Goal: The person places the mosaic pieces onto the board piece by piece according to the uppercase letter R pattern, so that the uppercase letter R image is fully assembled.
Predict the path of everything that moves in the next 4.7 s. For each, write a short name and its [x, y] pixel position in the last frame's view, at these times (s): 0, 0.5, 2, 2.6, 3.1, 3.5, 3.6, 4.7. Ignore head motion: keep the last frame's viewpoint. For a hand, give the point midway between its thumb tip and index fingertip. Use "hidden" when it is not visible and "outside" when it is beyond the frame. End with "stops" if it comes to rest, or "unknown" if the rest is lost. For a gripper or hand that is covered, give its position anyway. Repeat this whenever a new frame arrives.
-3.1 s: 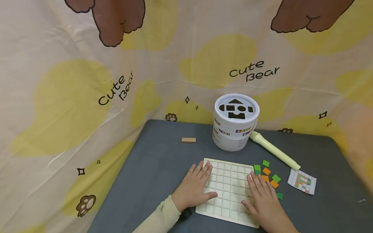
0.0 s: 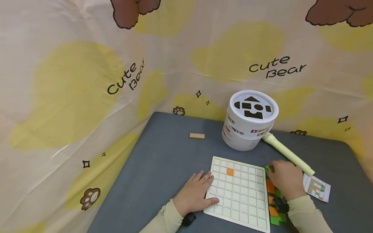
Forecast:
orange square tile: [278, 182] [278, 182] [253, 176] [244, 175] stops
dark green quarter-circle tile: [270, 175] [270, 175] [270, 175] [270, 175] [270, 175] [270, 175] [271, 175] [252, 176]
right hand: [265, 170] [235, 178] [253, 181] [239, 174] [279, 172] [270, 178] [269, 177] [251, 178]

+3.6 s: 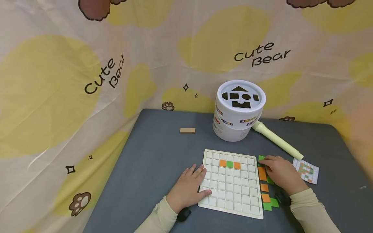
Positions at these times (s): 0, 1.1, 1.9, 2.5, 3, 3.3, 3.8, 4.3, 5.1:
dark green quarter-circle tile: [262, 164] [243, 167] stops
light green square tile: [270, 181] [270, 181] [270, 181] [270, 181] [270, 181] [270, 179] [247, 175] [244, 173] [244, 173]
right hand: [260, 166] [242, 168] [258, 164] [285, 173] [278, 185] [272, 184] [248, 177] [242, 178] [278, 170]

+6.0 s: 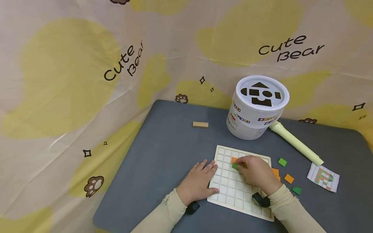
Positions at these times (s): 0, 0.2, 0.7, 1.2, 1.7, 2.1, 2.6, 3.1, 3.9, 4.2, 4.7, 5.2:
orange square tile: [275, 172] [275, 172] [275, 172] [275, 172] [274, 168] [233, 172] stops
light green square tile: [283, 162] [283, 162] [283, 162] [283, 162] [283, 162] [283, 162] [283, 162] [283, 162] [257, 166] [241, 176] stops
right hand: [234, 168] [233, 168] [232, 178] [280, 173] [267, 171] [231, 175] [230, 178] [237, 173] [256, 170] [240, 177] [249, 168] [287, 178]

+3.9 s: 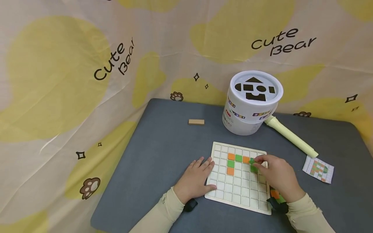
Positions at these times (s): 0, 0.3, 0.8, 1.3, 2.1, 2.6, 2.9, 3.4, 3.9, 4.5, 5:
light green square tile: [254, 162] [238, 172] stops
orange square tile: [285, 172] [285, 172] [285, 172] [285, 171] [246, 174] stops
dark green quarter-circle tile: [293, 184] [293, 184] [293, 184] [293, 184] [293, 184] [292, 183] [292, 183] [265, 175] [253, 175] stops
right hand: [252, 166] [237, 173] [246, 164] [283, 172] [244, 174] [281, 172] [288, 184] [264, 179] [252, 177] [253, 182] [253, 182]

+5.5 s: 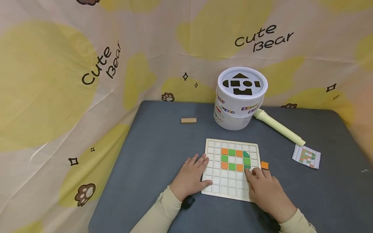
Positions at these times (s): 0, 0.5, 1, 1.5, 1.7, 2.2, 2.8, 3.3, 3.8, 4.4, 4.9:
light green square tile: [276, 188] [276, 188] [279, 192] [232, 177] [223, 173] stops
orange square tile: [267, 182] [267, 182] [267, 182] [267, 182] [267, 182] [253, 179] [238, 175] [230, 174] stops
orange square tile: [265, 165] [265, 165] [265, 165] [265, 165] [265, 165] [265, 165] [265, 165] [265, 165] [265, 165] [264, 164] [250, 169]
right hand: [244, 179] [270, 188] [274, 195] [231, 179] [220, 178] [256, 174] [236, 179] [226, 178] [261, 175] [265, 171] [248, 171]

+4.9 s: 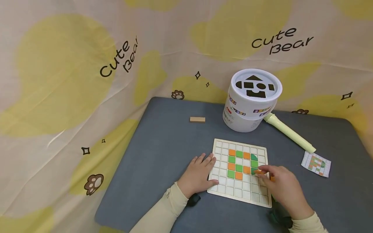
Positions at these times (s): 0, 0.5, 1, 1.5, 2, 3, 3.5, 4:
orange square tile: [259, 172] [230, 182] stops
light green square tile: [275, 185] [275, 185] [275, 185] [275, 185] [274, 184] [246, 186] stops
right hand: [256, 174] [228, 183] [260, 177] [271, 190] [269, 184] [244, 185] [273, 178] [270, 199]

